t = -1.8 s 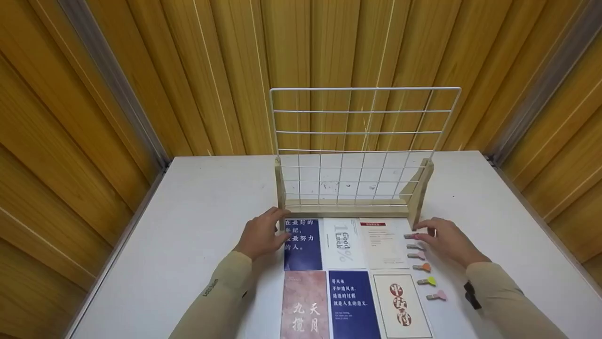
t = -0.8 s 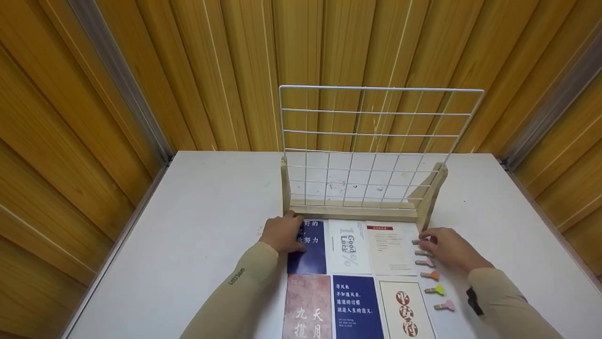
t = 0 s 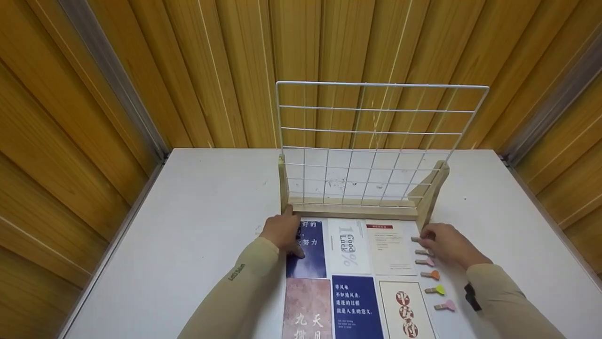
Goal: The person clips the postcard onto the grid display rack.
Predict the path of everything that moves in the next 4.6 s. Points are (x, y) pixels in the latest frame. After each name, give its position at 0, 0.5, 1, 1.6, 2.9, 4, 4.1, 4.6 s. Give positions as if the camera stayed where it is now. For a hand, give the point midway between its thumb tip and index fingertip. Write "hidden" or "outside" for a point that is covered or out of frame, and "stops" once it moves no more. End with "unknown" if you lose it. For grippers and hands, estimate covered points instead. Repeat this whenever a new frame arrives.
navy postcard with large white Chinese text: (307, 248) (308, 248) (307, 248) (307, 249) (308, 247) (310, 241) (309, 237) (306, 219)
wooden clip with magenta heart: (419, 239) (423, 236) (424, 234) (425, 235) (425, 229) (416, 218) (416, 217) (415, 211)
left hand: (306, 241) (307, 236) (304, 243) (305, 238) (306, 225) (305, 219) (305, 218) (301, 201)
right hand: (424, 246) (429, 243) (431, 241) (432, 240) (429, 228) (420, 220) (420, 219) (420, 215)

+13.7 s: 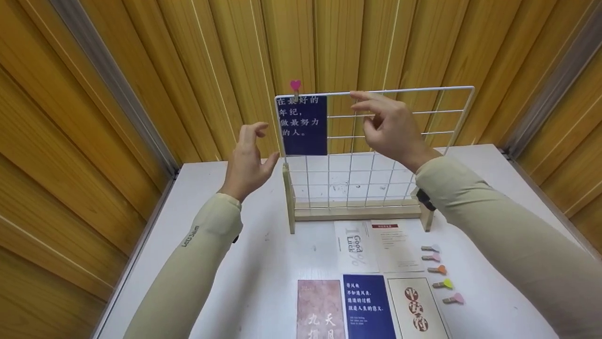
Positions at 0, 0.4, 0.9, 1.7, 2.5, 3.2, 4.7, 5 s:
left hand: (278, 142) (285, 152) (302, 167) (314, 192) (316, 224) (315, 268) (314, 297) (314, 296)
right hand: (364, 117) (382, 135) (403, 161) (420, 201) (441, 244) (438, 255) (436, 252) (434, 252)

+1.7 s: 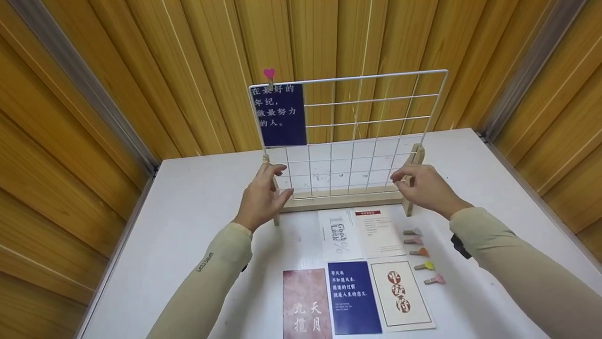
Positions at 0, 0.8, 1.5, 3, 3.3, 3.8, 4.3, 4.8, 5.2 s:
left hand: (295, 182) (299, 215) (300, 258) (300, 286) (300, 286) (300, 286) (301, 287) (300, 281) (296, 272)
right hand: (400, 186) (422, 228) (419, 238) (418, 235) (415, 235) (416, 234) (417, 226) (422, 227) (425, 228)

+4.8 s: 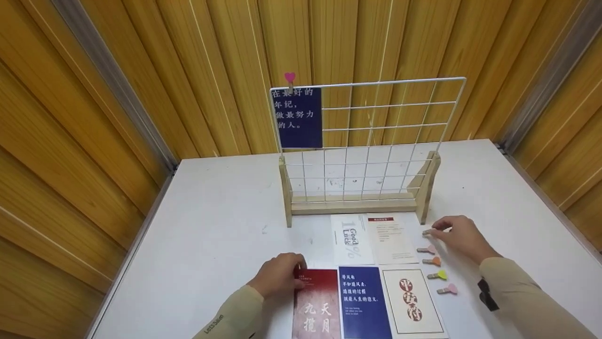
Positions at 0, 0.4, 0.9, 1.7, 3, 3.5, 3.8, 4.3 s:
red postcard with white calligraphy: (316, 304) (314, 295) (312, 287) (316, 265) (338, 195) (347, 171) (349, 158) (350, 138)
wooden clip with pale blue heart: (429, 233) (432, 233) (433, 232) (442, 231) (446, 229) (444, 227) (447, 228) (450, 228)
left hand: (311, 283) (307, 273) (308, 264) (311, 242) (331, 182) (339, 160) (342, 147) (343, 131)
right hand: (436, 235) (439, 237) (440, 232) (449, 230) (452, 227) (451, 226) (454, 227) (456, 228)

